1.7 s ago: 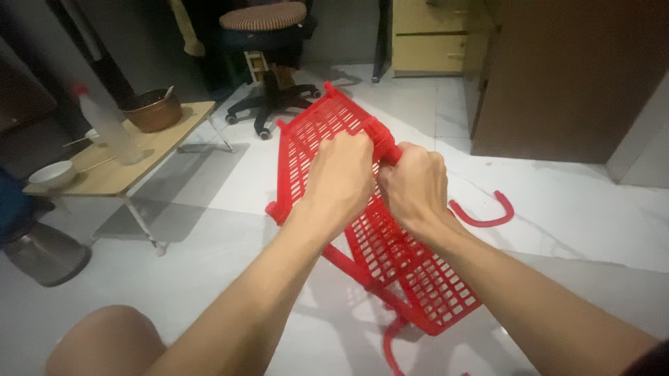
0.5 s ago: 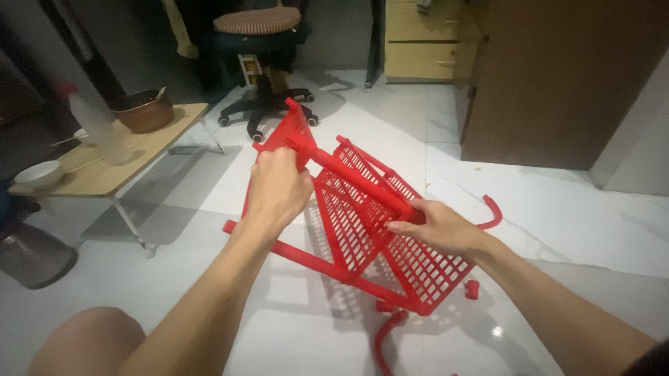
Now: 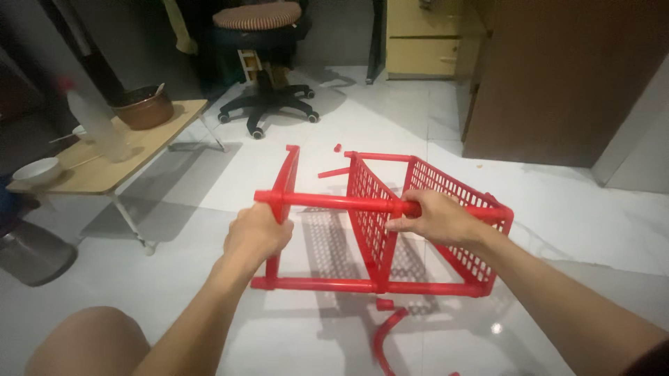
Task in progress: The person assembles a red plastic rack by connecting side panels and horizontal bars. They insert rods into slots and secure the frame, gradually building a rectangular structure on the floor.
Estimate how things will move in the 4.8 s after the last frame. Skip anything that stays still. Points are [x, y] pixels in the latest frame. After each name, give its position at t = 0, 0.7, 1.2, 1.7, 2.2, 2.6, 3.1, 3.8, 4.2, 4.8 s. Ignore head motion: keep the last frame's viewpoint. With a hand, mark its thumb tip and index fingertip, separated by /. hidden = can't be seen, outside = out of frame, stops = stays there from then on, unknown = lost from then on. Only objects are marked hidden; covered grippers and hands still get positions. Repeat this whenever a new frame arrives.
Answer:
red plastic three-tier rack: [374, 225] [371, 236] [364, 243] [352, 236] [338, 228] [336, 224] [328, 228] [323, 212] [316, 184] [309, 184]
left hand: [288, 225]/[275, 225] [341, 237]/[326, 220] [381, 260]/[373, 234] [362, 239]/[353, 211] [344, 231]/[332, 208] [342, 229]/[326, 210] [391, 214]/[375, 202] [424, 287]/[412, 260] [421, 244]/[415, 219] [433, 208]/[418, 195]
right hand: [389, 229]/[403, 223] [375, 251]/[385, 232] [390, 248]/[376, 234] [431, 236]/[429, 197] [446, 212]/[449, 216] [437, 197]/[443, 202] [434, 201]/[441, 210] [429, 178]/[440, 196] [438, 172]/[432, 169] [422, 217]/[429, 179]

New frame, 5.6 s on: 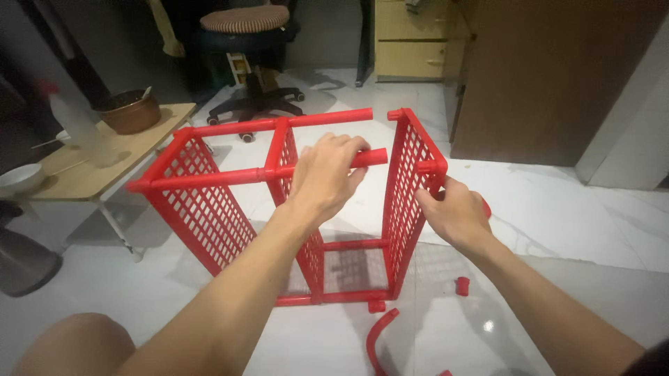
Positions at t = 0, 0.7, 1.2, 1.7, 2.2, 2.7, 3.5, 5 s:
red plastic three-tier rack: [298, 207] [300, 203] [303, 201] [318, 232] [327, 250] [318, 238] [304, 230] [292, 236]
left hand: [362, 170]/[362, 153] [338, 208]/[337, 190] [380, 309]/[370, 271] outside/[406, 363] [409, 336]/[404, 332] [398, 260]/[395, 249] [380, 182]/[374, 173] [384, 189]/[380, 171]
right hand: [423, 193]/[429, 193] [407, 217]/[415, 215] [398, 176]/[410, 177] [405, 172]/[415, 178] [409, 204]/[413, 192] [400, 202]/[395, 200] [389, 199]/[385, 163] [384, 189]/[382, 168]

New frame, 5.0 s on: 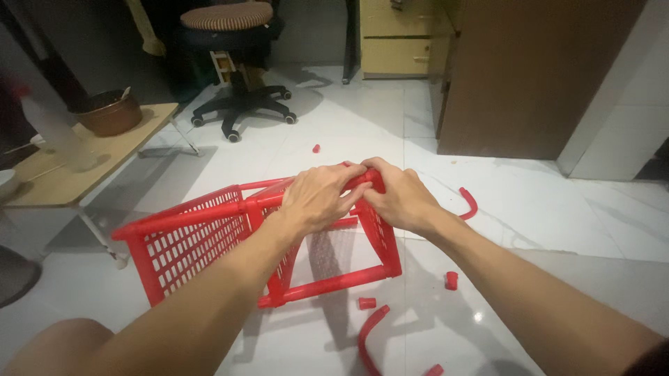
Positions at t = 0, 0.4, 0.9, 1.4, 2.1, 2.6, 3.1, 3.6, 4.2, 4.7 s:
red plastic three-tier rack: [274, 238] [275, 237] [268, 241] [270, 241] [261, 244] [274, 242] [277, 235] [269, 193] [264, 179] [260, 186]
left hand: [366, 188]/[362, 170] [369, 192]/[363, 172] [366, 194]/[359, 176] [368, 198]/[358, 184] [370, 191]/[364, 175] [352, 199]/[357, 182] [396, 277]/[385, 258] [379, 231]/[372, 211] [375, 204]/[368, 190] [383, 198]/[375, 184]
right hand: [366, 188]/[364, 167] [367, 193]/[363, 174] [366, 194]/[362, 176] [371, 200]/[371, 175] [373, 192]/[371, 169] [387, 188]/[391, 167] [383, 178]/[393, 162] [382, 181]/[387, 162] [373, 213]/[383, 180] [382, 199]/[381, 182]

